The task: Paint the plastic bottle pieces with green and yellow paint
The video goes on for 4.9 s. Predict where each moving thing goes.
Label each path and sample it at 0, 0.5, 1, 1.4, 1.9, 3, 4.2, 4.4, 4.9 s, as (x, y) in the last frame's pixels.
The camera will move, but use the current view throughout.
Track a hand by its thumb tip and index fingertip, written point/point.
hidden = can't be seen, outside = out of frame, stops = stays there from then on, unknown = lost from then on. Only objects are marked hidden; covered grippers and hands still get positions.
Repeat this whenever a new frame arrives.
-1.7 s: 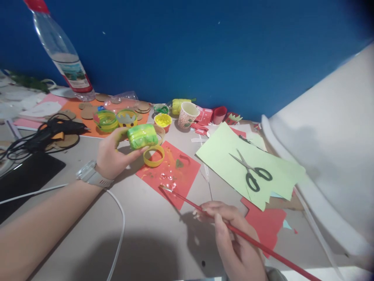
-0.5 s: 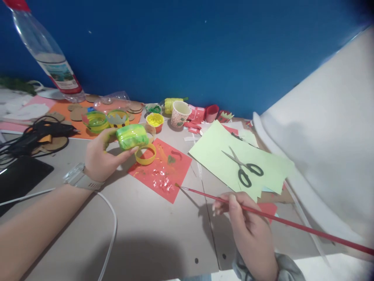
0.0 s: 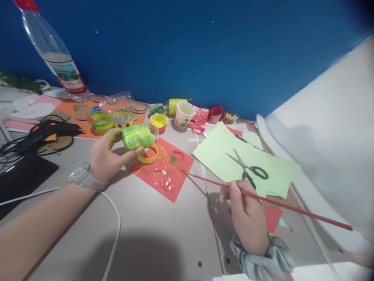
green and yellow painted plastic bottle piece: (137, 137) (136, 136) (131, 132) (130, 133) (133, 133) (133, 133) (135, 137) stops
long red paintbrush: (257, 197) (255, 182) (295, 101) (222, 21) (178, 72) (196, 56) outside (206, 1) hidden
left hand: (140, 148)/(128, 135) (139, 147)/(127, 134) (133, 142)/(123, 132) (132, 140)/(121, 130) (134, 140)/(123, 130) (135, 141)/(124, 132) (135, 145)/(126, 132) stops
right hand: (234, 182)/(227, 194) (233, 170)/(227, 182) (258, 97)/(251, 109) (200, 17)/(198, 44) (171, 68)/(170, 79) (201, 32)/(192, 59) outside/(181, 21) unknown

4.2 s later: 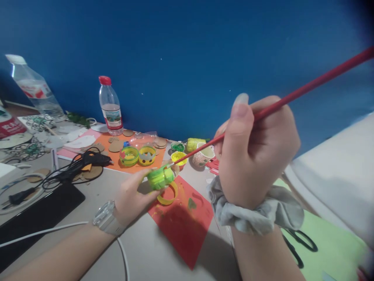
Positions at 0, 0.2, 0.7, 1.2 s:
long red paintbrush: (248, 121) (259, 125) (262, 123) (269, 123)
right hand: (244, 102)/(235, 129) (256, 100)/(244, 129) (263, 98)/(248, 130) (284, 91)/(264, 121)

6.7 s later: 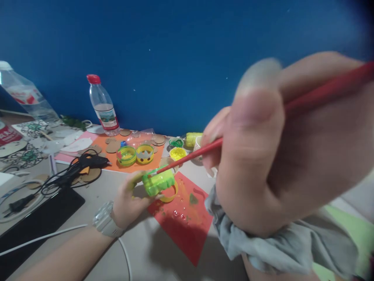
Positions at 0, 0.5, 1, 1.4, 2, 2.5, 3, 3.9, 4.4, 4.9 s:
green and yellow painted plastic bottle piece: (159, 182) (157, 180) (152, 181) (150, 183) (151, 183) (150, 181) (142, 184) (149, 178) (153, 178) (154, 177)
long red paintbrush: hidden hidden hidden hidden hidden hidden (151, 163) (160, 154) (173, 152) (203, 147)
left hand: (157, 193)/(144, 174) (154, 193)/(143, 174) (152, 192)/(138, 174) (154, 196)/(134, 177) (154, 195)/(135, 177) (155, 196)/(133, 176) (143, 192)/(131, 173) (152, 188)/(143, 170) stops

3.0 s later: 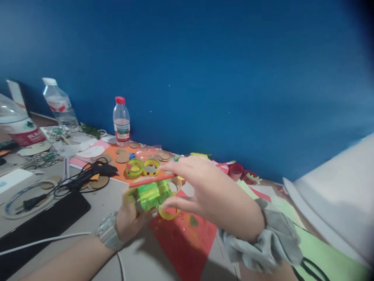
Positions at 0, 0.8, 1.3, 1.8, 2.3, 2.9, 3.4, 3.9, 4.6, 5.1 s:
green and yellow painted plastic bottle piece: (154, 194) (160, 189) (161, 190) (161, 189) (160, 188) (157, 187) (156, 187) stops
long red paintbrush: (169, 176) (173, 170) (187, 170) (212, 171) (267, 171) (264, 171) (278, 156) (283, 160) (282, 158) (275, 159)
right hand: (163, 201)/(164, 170) (175, 188)/(177, 171) unknown

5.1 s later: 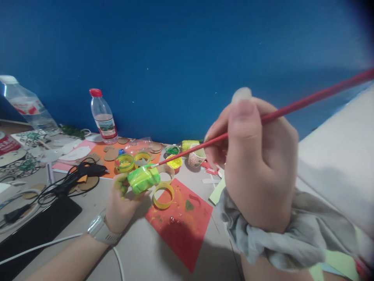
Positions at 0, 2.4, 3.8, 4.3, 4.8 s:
green and yellow painted plastic bottle piece: (144, 179) (150, 186) (153, 184) (158, 181) (162, 180)
long red paintbrush: (248, 126) (224, 149) (191, 142) (201, 137) (202, 134)
left hand: (146, 188)/(131, 177) (153, 193)/(142, 178) (159, 189)/(146, 178) (163, 187)/(152, 176) (168, 186)/(156, 174)

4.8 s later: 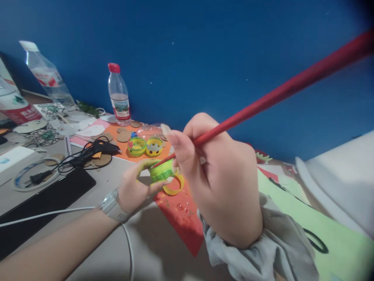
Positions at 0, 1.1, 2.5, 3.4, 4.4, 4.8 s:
green and yellow painted plastic bottle piece: (162, 171) (156, 171) (154, 170) (150, 170) (151, 173) (149, 173)
long red paintbrush: (209, 135) (230, 131) (229, 131) (236, 125) (231, 125) (240, 126)
left hand: (167, 178)/(157, 164) (159, 179)/(150, 165) (156, 180)/(144, 166) (152, 182)/(139, 167) (153, 185)/(139, 169) (151, 186)/(138, 170)
right hand: (171, 126)/(187, 161) (205, 115)/(203, 143) (206, 115)/(202, 142) (222, 103)/(212, 131) (216, 103)/(204, 141) (234, 96)/(214, 137)

